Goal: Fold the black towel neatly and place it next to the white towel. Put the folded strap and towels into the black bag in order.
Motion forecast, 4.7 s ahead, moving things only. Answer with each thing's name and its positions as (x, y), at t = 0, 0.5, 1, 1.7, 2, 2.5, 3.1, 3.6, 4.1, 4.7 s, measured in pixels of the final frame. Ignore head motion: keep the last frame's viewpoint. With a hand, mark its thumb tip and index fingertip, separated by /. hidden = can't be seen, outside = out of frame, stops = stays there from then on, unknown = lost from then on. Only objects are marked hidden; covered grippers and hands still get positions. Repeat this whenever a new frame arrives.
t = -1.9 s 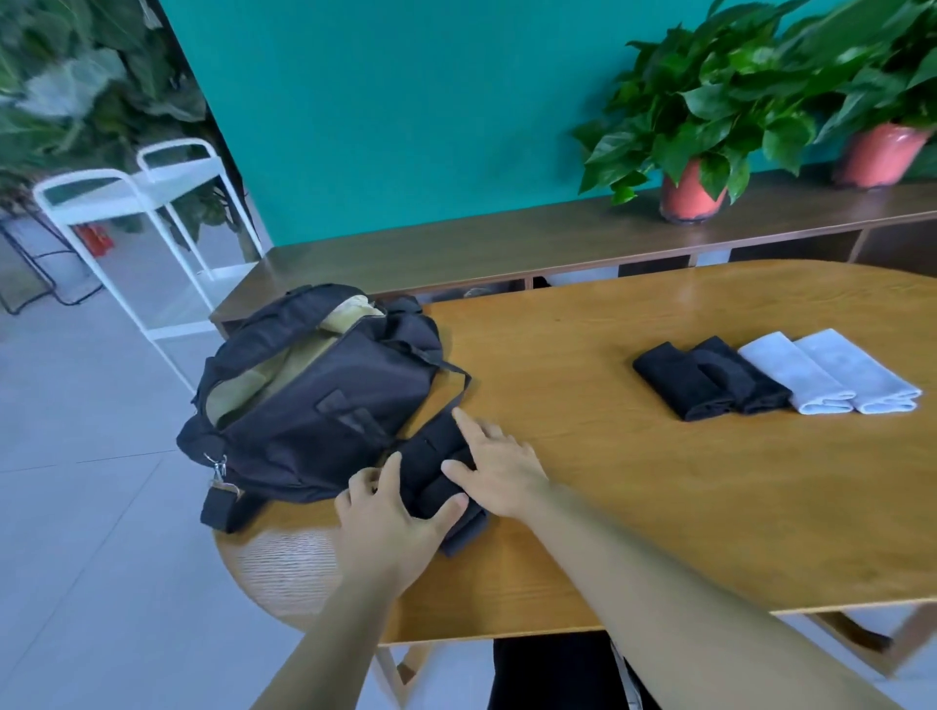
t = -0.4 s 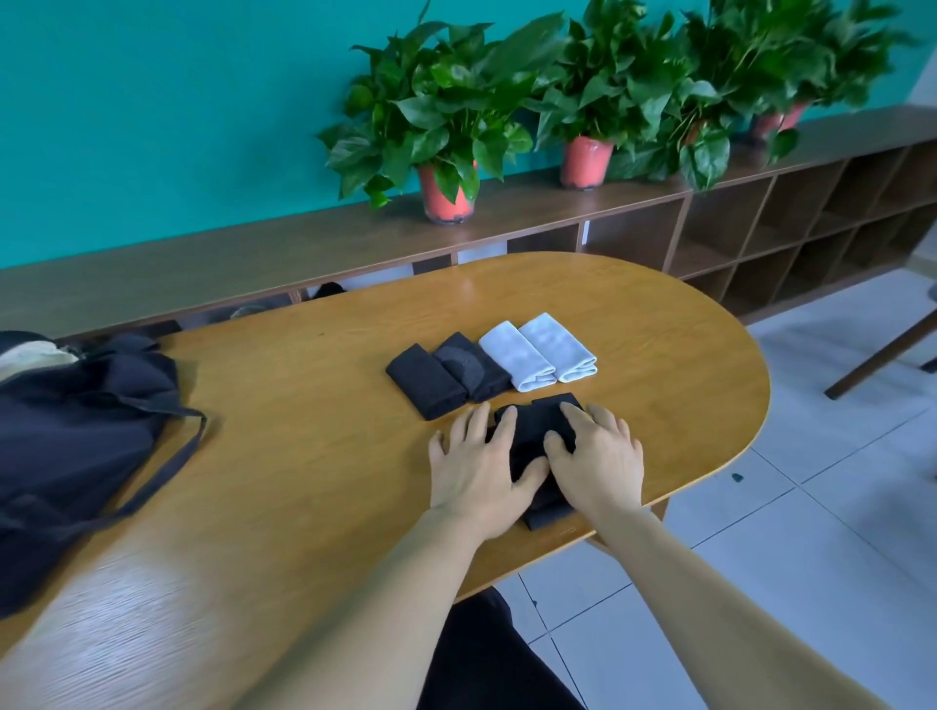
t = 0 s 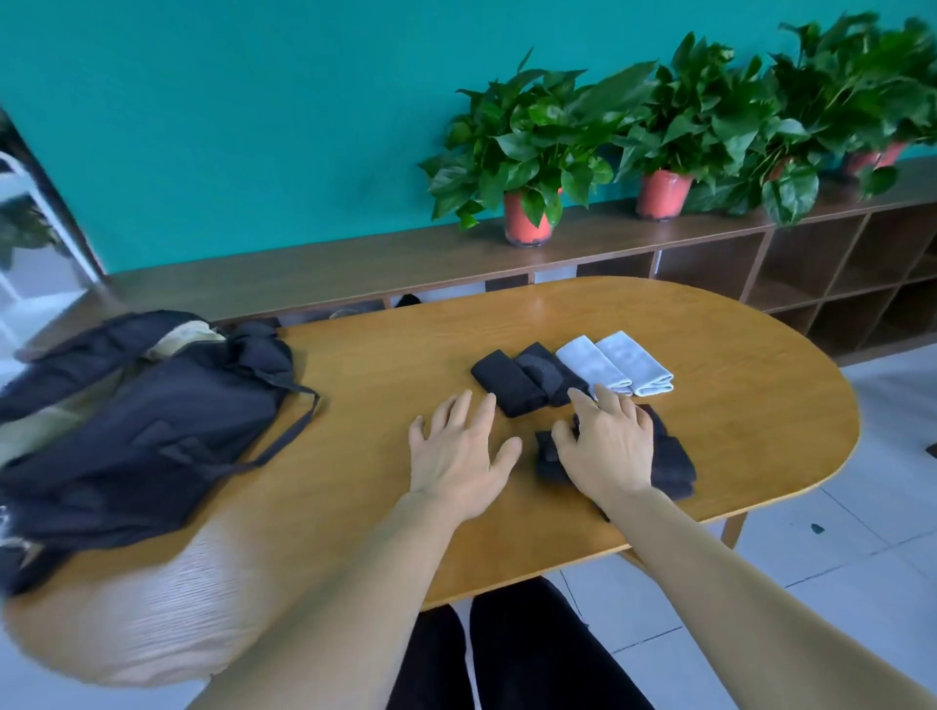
black duffel bag: (139, 432) (139, 432) (156, 421) (241, 437) (296, 432) (318, 436) (329, 446) (331, 447) stops
bunch of folded black straps: (651, 454) (641, 428) stops
left hand: (514, 432)/(491, 388) (192, 476)/(173, 431) (97, 520)/(100, 481) (201, 499)/(205, 457) (283, 469)/(281, 436) (269, 386)/(261, 347) (229, 423)/(230, 367) (255, 375)/(289, 331) (247, 409)/(268, 340) (281, 446)/(260, 412)
right hand: (564, 418)/(574, 389) (305, 446)/(309, 411) (164, 529)/(153, 486) (342, 472)/(321, 464) (413, 453)/(389, 452) (324, 367)/(351, 332) (405, 360)/(400, 314) (362, 350)/(350, 316) (393, 335)/(395, 322) (393, 406)/(421, 366)

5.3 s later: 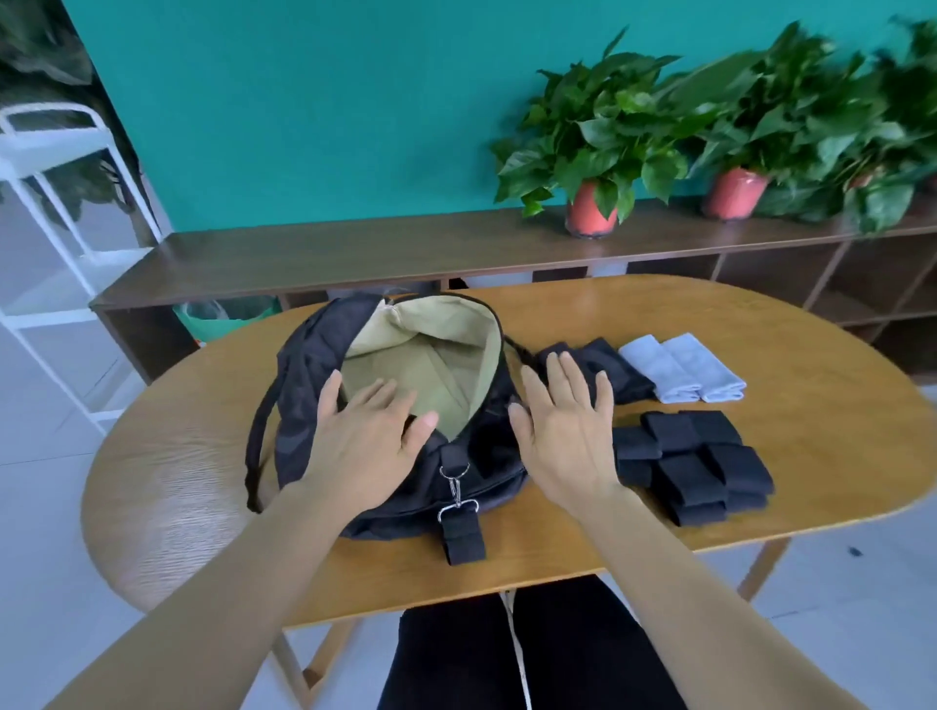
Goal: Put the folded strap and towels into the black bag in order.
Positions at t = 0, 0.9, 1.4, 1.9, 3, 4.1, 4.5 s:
black duffel bag: (403, 410) (422, 416) (406, 425) (386, 422) (410, 416) (422, 406) (422, 407)
folded black strap: (634, 442) (622, 437) (497, 395) (383, 357) (406, 360) (399, 355) (399, 355)
folded black strap: (634, 473) (634, 473) (634, 473) (634, 473) (634, 473) (634, 473) (590, 443)
left hand: (430, 412)/(412, 390) (444, 421)/(419, 396) (363, 373)/(361, 345) (344, 390)/(341, 345) (382, 394)/(375, 322) (384, 416)/(385, 354) (387, 418)/(380, 356)
right hand: (520, 400)/(533, 377) (623, 487)/(632, 450) (577, 412)/(576, 366) (416, 378)/(400, 351) (419, 419)/(402, 364) (560, 420)/(570, 373) (586, 472)/(581, 450)

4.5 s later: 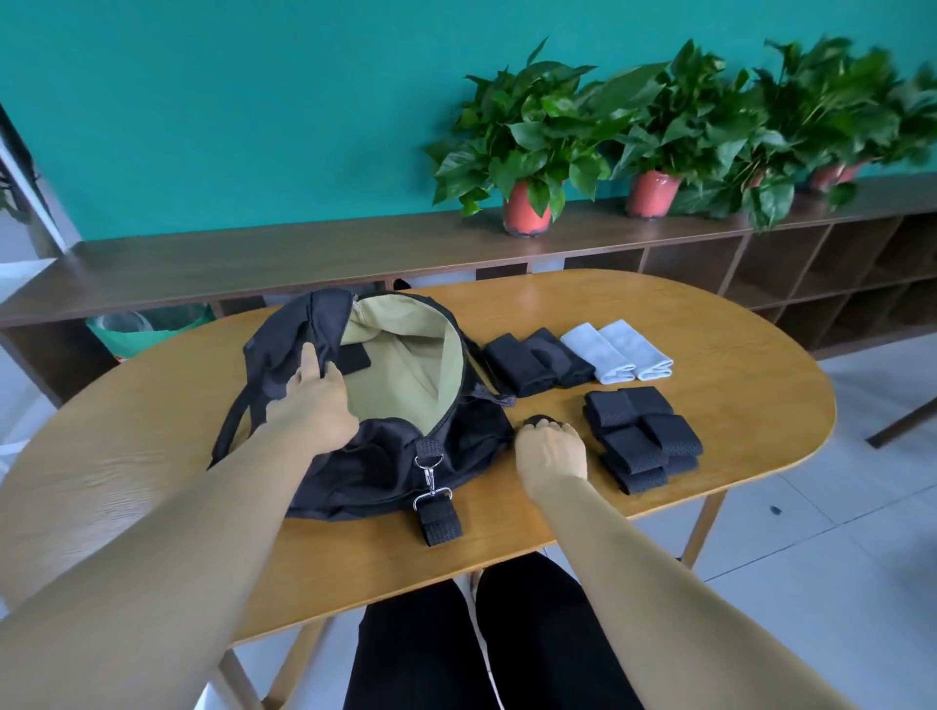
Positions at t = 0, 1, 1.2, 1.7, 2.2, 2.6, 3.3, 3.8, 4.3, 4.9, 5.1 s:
black duffel bag: (373, 403) (364, 409) (355, 407) (355, 406) (355, 407) (372, 402) (379, 402) (380, 398) (359, 405) (348, 401) (346, 407)
folded black strap: (539, 426) hidden hidden (381, 350) (376, 345) stops
folded black strap: (632, 448) (632, 448) (632, 448) (632, 448) (632, 448) (632, 448) (630, 447) (572, 436) (411, 344) (325, 379) (331, 381)
left hand: (337, 415)/(326, 354) (299, 365)/(299, 312) (297, 369)/(298, 309) (305, 370)/(303, 310) (313, 375)/(302, 306) (333, 399)/(326, 351) (337, 402)/(336, 365) (336, 400)/(337, 365) (305, 379)/(304, 349) (290, 378)/(279, 323) (291, 382)/(280, 325)
right hand: (536, 451)/(530, 432) (395, 352)/(380, 337) (392, 374)/(389, 353) (399, 363)/(387, 345) (386, 358)/(372, 332) (446, 351)/(427, 329) (615, 469)/(621, 420) (586, 510)/(584, 458) (442, 398)/(434, 356) (339, 391)/(331, 370) (352, 396)/(341, 380)

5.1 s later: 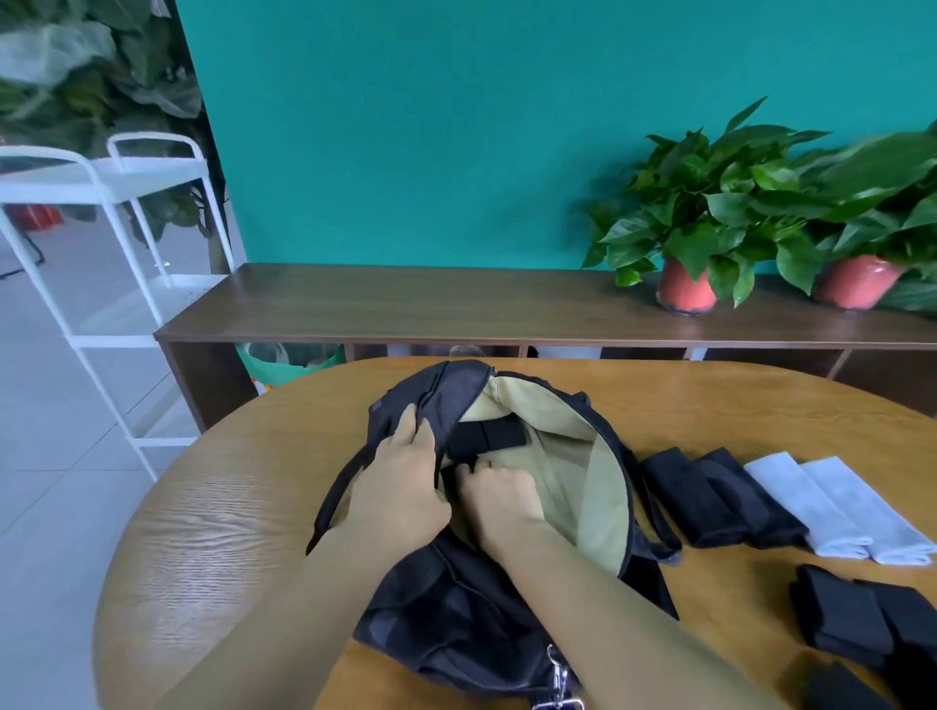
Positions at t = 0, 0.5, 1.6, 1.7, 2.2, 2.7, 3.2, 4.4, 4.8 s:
black duffel bag: (483, 527) (479, 529) (509, 530) (510, 529) (511, 526) (499, 521) (490, 523) stops
folded black strap: (845, 689) (845, 689) (808, 669) (758, 652) (713, 635) (602, 534) (516, 455) (512, 470) (510, 468)
left hand: (425, 481)/(424, 407) (427, 484)/(425, 407) (451, 534)/(447, 483) (451, 534)/(449, 481) (449, 510)/(449, 456) (444, 466)/(455, 428) (425, 464)/(430, 399) (429, 469)/(435, 398) (429, 467)/(437, 394)
right hand: (482, 499)/(471, 474) (505, 493)/(486, 495) (776, 707)/(797, 646) (738, 703)/(735, 631) (728, 709)/(706, 676) (678, 570)/(662, 559) (538, 470)/(521, 459) (556, 487)/(534, 476) (544, 489)/(525, 484)

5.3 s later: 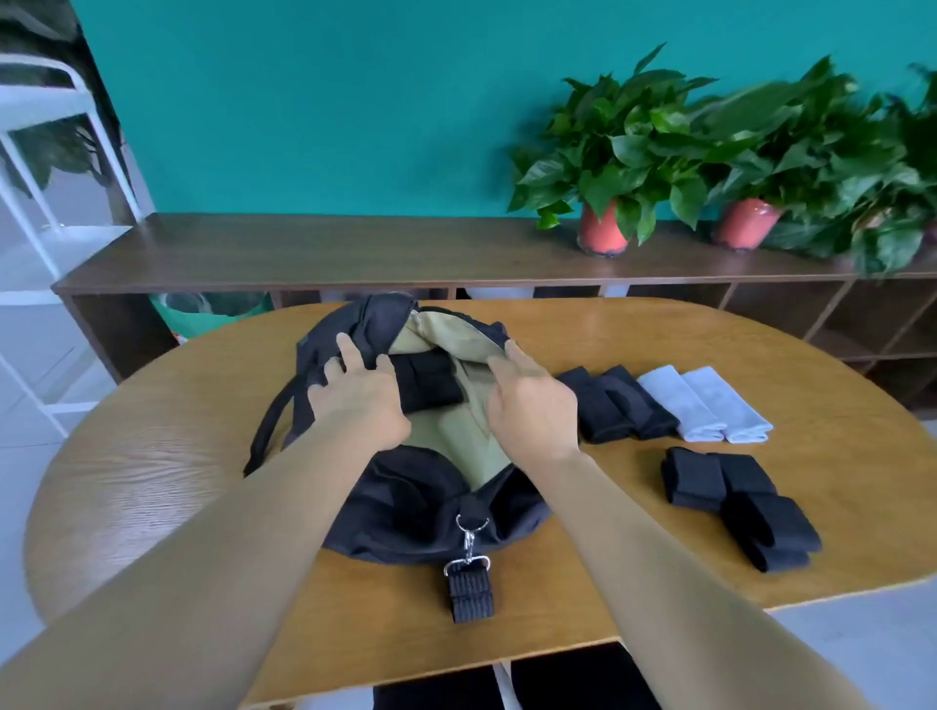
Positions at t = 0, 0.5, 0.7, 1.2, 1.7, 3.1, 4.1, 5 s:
folded black strap: (695, 474) (692, 478) (682, 479) (676, 462) (455, 349) (397, 365) (416, 378) hidden
folded black strap: (694, 499) (694, 499) (694, 499) (694, 499) (694, 499) (694, 499) (655, 489) (444, 354)
left hand: (388, 419)/(381, 346) (397, 436)/(397, 394) (393, 442)/(396, 404) (389, 423)/(391, 382) (368, 371)/(371, 356) (367, 383)/(380, 318) (371, 432)/(385, 384) (368, 381)/(371, 312)
right hand: (508, 397)/(499, 378) (692, 509)/(707, 460) (679, 505)/(688, 474) (692, 487)/(684, 471) (487, 383)/(476, 373) (403, 413)/(403, 382) (656, 512)/(658, 465) (471, 394)/(464, 354)

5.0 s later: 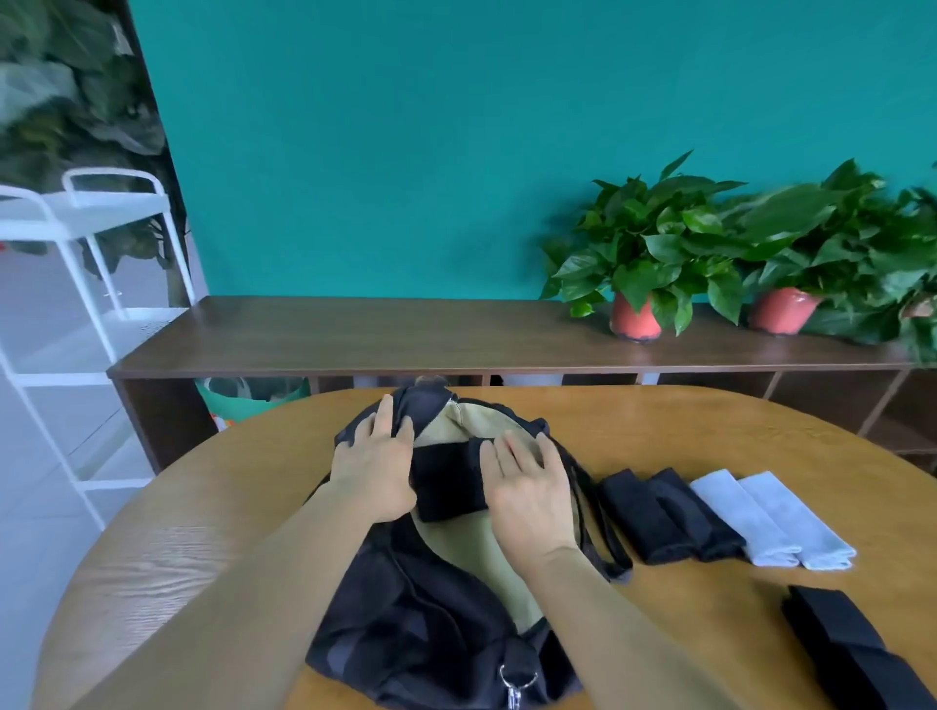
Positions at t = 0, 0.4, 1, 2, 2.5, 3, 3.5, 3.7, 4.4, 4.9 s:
black duffel bag: (447, 549) (443, 534) (438, 529) (433, 531) (440, 543) (458, 536) stops
folded black strap: (482, 454) (462, 458) (452, 457) (449, 456) (455, 455) (464, 461) stops
folded black strap: (883, 679) (883, 679) (883, 679) (883, 679) (883, 679) (883, 679) (858, 671) (754, 654) (679, 644) (699, 639)
bunch of folded black straps: (839, 629) (839, 629) (839, 629) (839, 629) (839, 629) (839, 629) (813, 620) (718, 605) (652, 613) (652, 613)
left hand: (403, 483)/(408, 408) (400, 479)/(395, 400) (397, 479)/(396, 399) (392, 483)/(394, 401) (391, 493)/(399, 409) (414, 547)/(423, 458) (415, 560)/(431, 470) (413, 561)/(430, 474) stops
right hand: (510, 498)/(503, 455) (486, 499)/(478, 478) (481, 501)/(470, 478) (462, 478)/(450, 450) (453, 469)/(464, 433) (625, 538)/(616, 494) (767, 647)/(785, 612) (688, 639)/(698, 592) (677, 704)/(680, 636) (707, 670)/(681, 657)

